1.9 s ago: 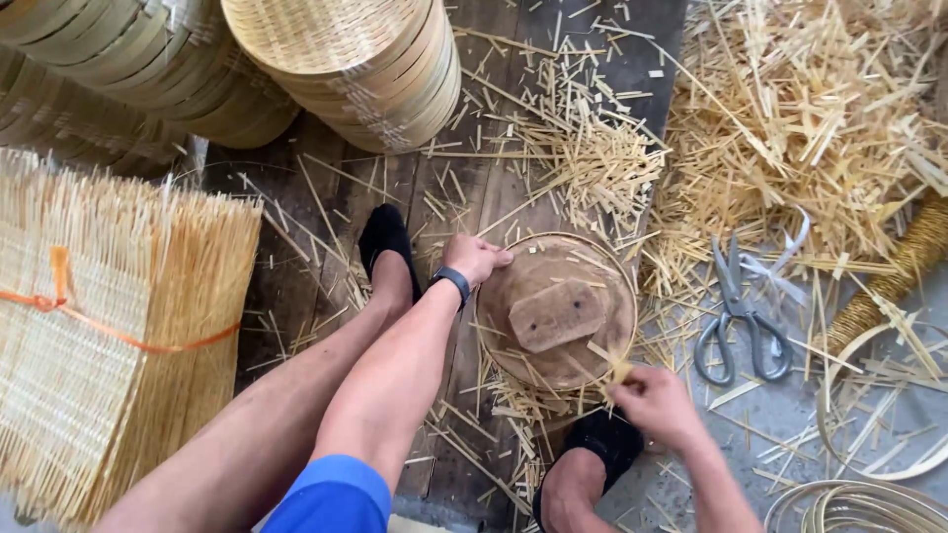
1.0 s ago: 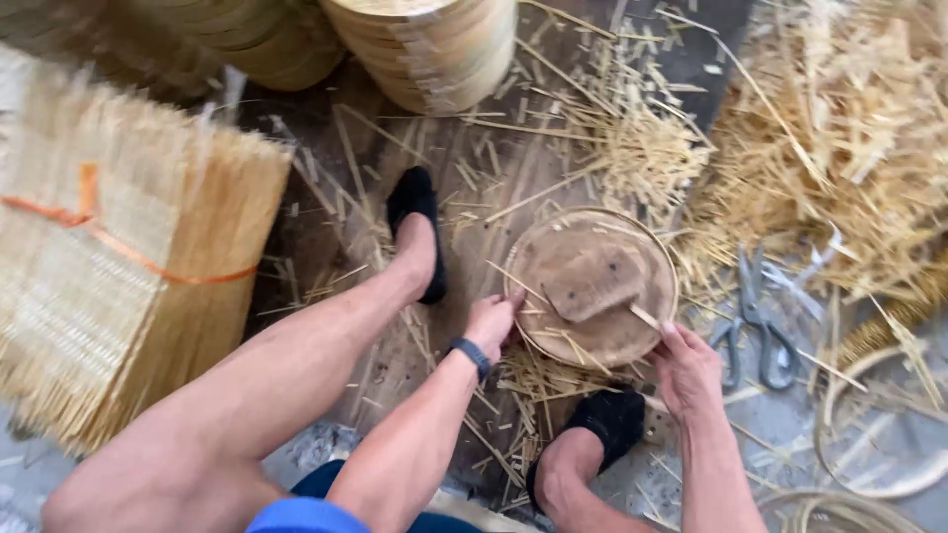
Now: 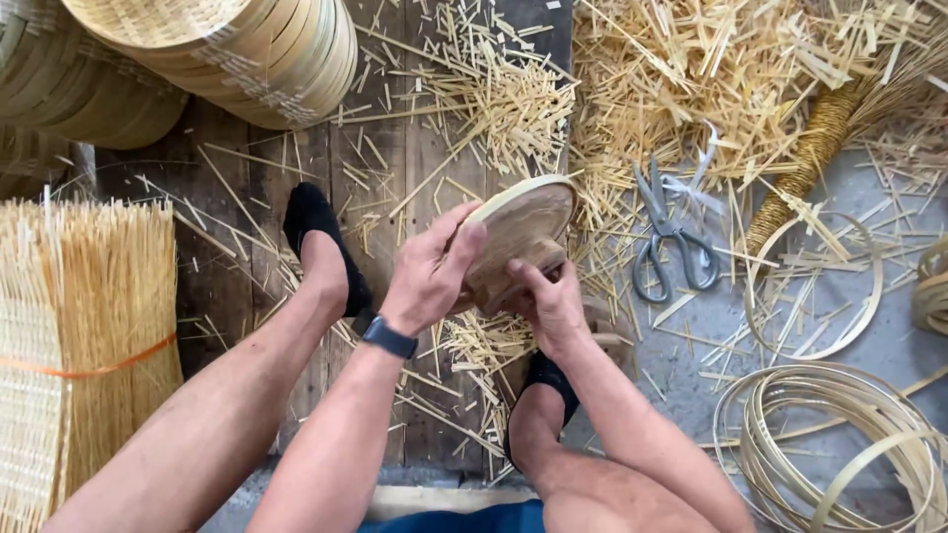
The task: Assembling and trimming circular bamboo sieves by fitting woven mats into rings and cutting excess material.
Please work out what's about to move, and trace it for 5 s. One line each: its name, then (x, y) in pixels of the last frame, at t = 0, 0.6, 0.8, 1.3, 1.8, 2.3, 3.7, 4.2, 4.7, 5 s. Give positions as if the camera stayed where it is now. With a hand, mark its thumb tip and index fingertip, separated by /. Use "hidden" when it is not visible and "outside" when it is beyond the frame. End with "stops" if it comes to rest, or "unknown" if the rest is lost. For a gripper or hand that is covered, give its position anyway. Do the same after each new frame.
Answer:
round wooden mold with handle: (524, 249) (552, 297) (594, 281) (585, 243) (500, 247) stops
round bamboo sieve: (507, 230) (487, 238) (403, 192) (482, 204) (500, 216) outside outside stops
left hand: (479, 240)/(473, 213) (451, 209)/(452, 198) (333, 175)/(353, 168) (415, 255)/(423, 249) (459, 308)/(486, 283) (195, 24)/(220, 24) (152, 138)/(65, 60) (74, 409)/(23, 411) outside outside
right hand: (519, 262)/(525, 247) (573, 286)/(565, 255) (625, 283)/(591, 251) (593, 284)/(566, 268) (545, 328)/(536, 321) (546, 332)/(539, 327) (553, 324)/(546, 320) (563, 319)/(559, 315) (605, 260)/(603, 262) (598, 255)/(597, 256)

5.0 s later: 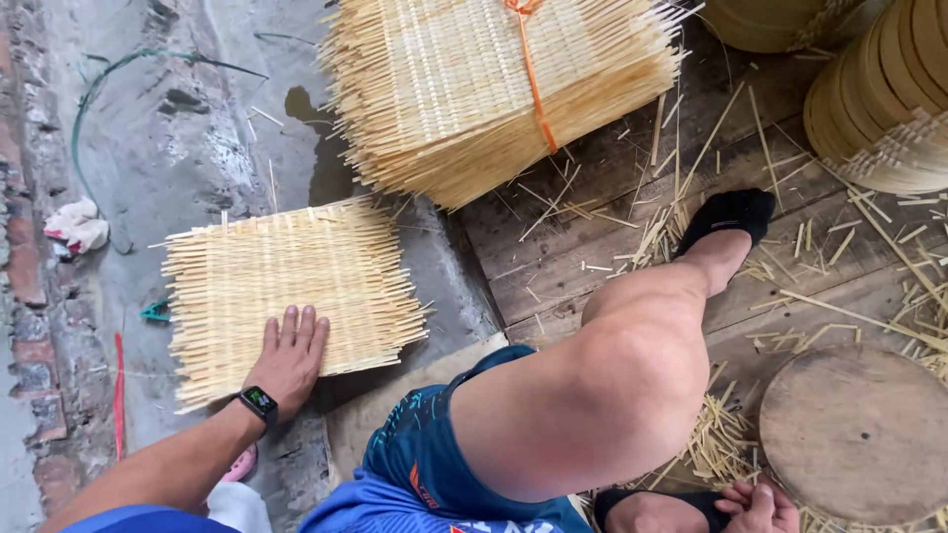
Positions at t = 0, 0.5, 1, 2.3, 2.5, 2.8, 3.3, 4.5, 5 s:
small stack of woven bamboo mats: (292, 296) (356, 31) (538, 81) (641, 166) stops
left hand: (305, 359)/(319, 312) (254, 109)/(316, 45) (525, 155)/(525, 116) (736, 345)/(733, 334) (730, 344)/(727, 328) (754, 328)/(747, 277) outside outside outside
right hand: (766, 483)/(759, 480) (774, 496)/(765, 492) (749, 494)/(743, 486) (795, 506)/(799, 509) outside outside outside outside outside

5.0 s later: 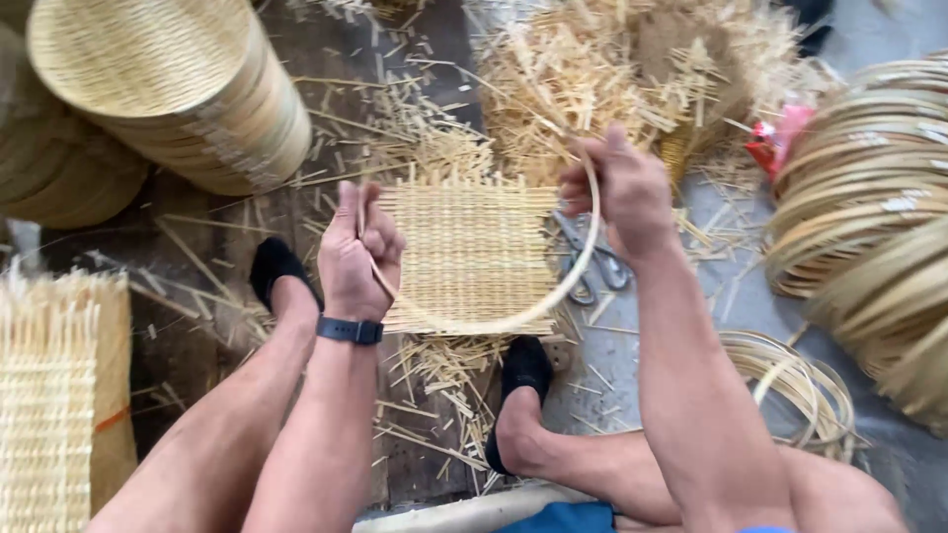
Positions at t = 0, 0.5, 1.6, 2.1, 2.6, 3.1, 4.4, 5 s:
woven bamboo mat: (467, 255) (467, 255) (467, 255) (467, 255) (467, 255) (469, 225) (447, 245) (454, 252)
thin bamboo ring: (478, 215) (457, 242) (453, 266) (450, 252) (450, 266) (467, 246) (444, 263) (450, 258)
left hand: (352, 190)/(391, 201) (346, 195)/(355, 222) (378, 270)/(372, 260) (384, 270)/(375, 265) (382, 281)/(374, 274) (457, 203)/(453, 208) (436, 210)/(427, 226) (411, 218)/(385, 231)
right hand: (590, 147)/(557, 158) (564, 200)/(539, 224) (519, 246)/(521, 243) (514, 243)/(520, 241) (509, 254)/(515, 252) (426, 342)/(430, 289) (477, 214)/(480, 237) (602, 226)/(615, 237)

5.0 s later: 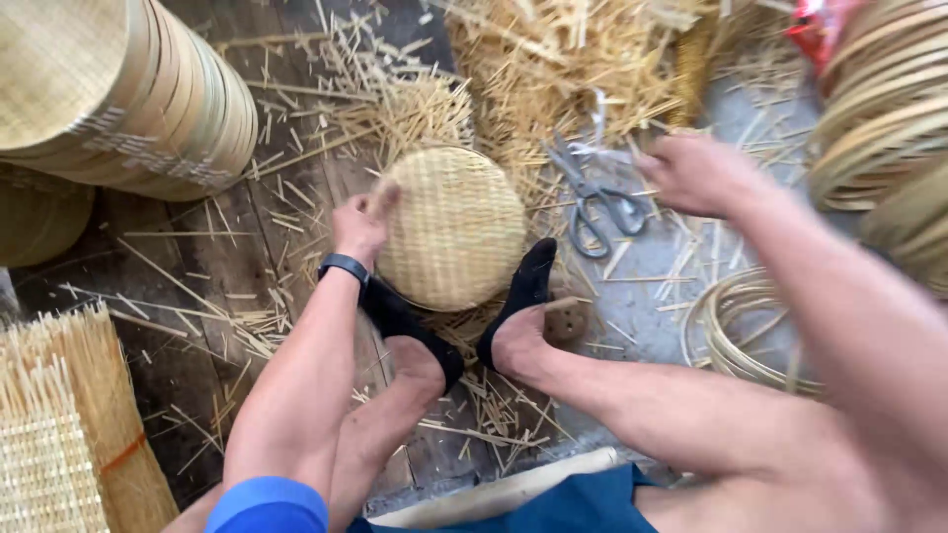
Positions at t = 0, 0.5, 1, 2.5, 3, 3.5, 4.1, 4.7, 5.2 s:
round wooden mold with handle: hidden (454, 223) (455, 236) (453, 238) (458, 246) (455, 241) (457, 239) (462, 252) (465, 250)
woven bamboo mat: (449, 228) (445, 211) (450, 229) (450, 238) (458, 246) (456, 241) (457, 239) (462, 252) (465, 250)
thin bamboo ring: (449, 228) (454, 223) (455, 236) (453, 238) (458, 246) (455, 241) (457, 239) (462, 252) (465, 250)
large metal scissors: (588, 197) (588, 197) (611, 220) (540, 203) (560, 204) (546, 193) (540, 190) (541, 193) (534, 188)
left hand: (398, 182)/(375, 197) (469, 285)/(472, 269) (484, 253)/(457, 181) (486, 239)/(419, 197) (482, 264)/(442, 195) (466, 284)/(468, 204) (500, 264)/(468, 216) (479, 302)/(486, 244) (497, 269)/(429, 208)
right hand: (635, 159)/(654, 168) (600, 235)/(622, 207) (597, 259)/(615, 249) (550, 232)/(575, 216) (577, 221)/(582, 207) (552, 217)/(578, 199) (569, 202)/(575, 197) (552, 215)/(576, 193) (548, 209)/(562, 180)

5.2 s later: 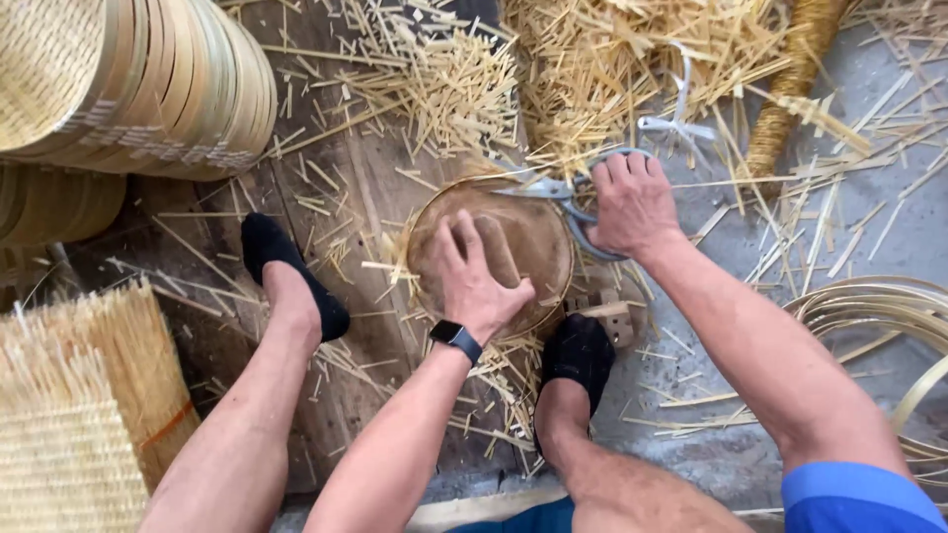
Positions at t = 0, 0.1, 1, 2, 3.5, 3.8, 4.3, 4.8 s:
round wooden mold with handle: (489, 256) (487, 256) (476, 256) (470, 253) (497, 256) (497, 266) (495, 245) (491, 224)
woven bamboo mat: (489, 256) (487, 256) (476, 256) (471, 253) (496, 257) (497, 265) (496, 244) (492, 221)
thin bamboo ring: (489, 256) (487, 256) (476, 256) (471, 253) (496, 257) (497, 265) (496, 244) (492, 221)
large metal scissors: (570, 192) (569, 189) (562, 199) (574, 193) (656, 170) stops
left hand: (523, 278)/(450, 209) (523, 282)/(455, 205) (489, 293)/(491, 209) (503, 299)/(505, 243) (430, 198)/(421, 200) (426, 242)/(418, 239) (452, 290)/(455, 286) (449, 270)/(443, 271)
right hand: (590, 210)/(610, 178) (609, 201)/(611, 179) (588, 216)/(605, 194) (605, 201)/(621, 186) (572, 251)/(575, 246) (578, 257)/(574, 259) (565, 269)/(558, 273) (548, 256)/(581, 216)

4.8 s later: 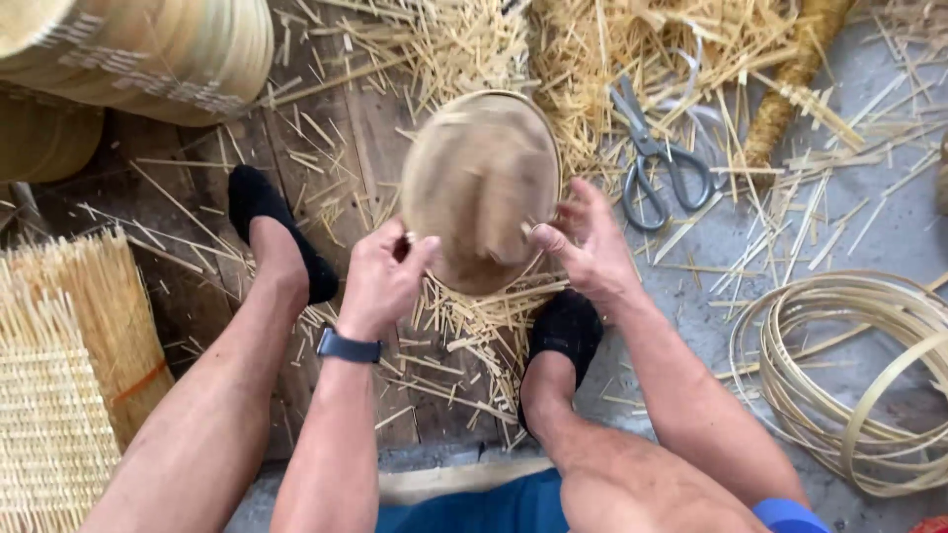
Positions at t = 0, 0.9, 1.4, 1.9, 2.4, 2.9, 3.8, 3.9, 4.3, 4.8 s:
round wooden mold with handle: (481, 192) (529, 203) (510, 205) (490, 207) (468, 208) (468, 208) (468, 208) (468, 208) hidden hidden
woven bamboo mat: (481, 192) (375, 163) (484, 181) (497, 170) outside outside hidden hidden hidden hidden
thin bamboo ring: (481, 192) (375, 163) (484, 181) (497, 170) outside outside hidden hidden hidden hidden
woven bamboo mat: hidden hidden hidden hidden hidden hidden outside outside (476, 225) (487, 196)
left hand: (435, 239)/(429, 240) (229, 173)/(285, 150) (413, 248)/(417, 233) (409, 253)/(439, 230) outside (25, 34)/(28, 5) outside outside (492, 332)/(506, 293) (402, 219)/(377, 199)
right hand: (536, 231)/(571, 194) (572, 229)/(537, 216) (536, 275)/(528, 258) (530, 290)/(529, 272) (529, 306)/(525, 292) (529, 304)/(522, 290) (534, 294)/(528, 281) (535, 289)/(528, 279) (606, 203)/(583, 198) (582, 204)/(587, 190)

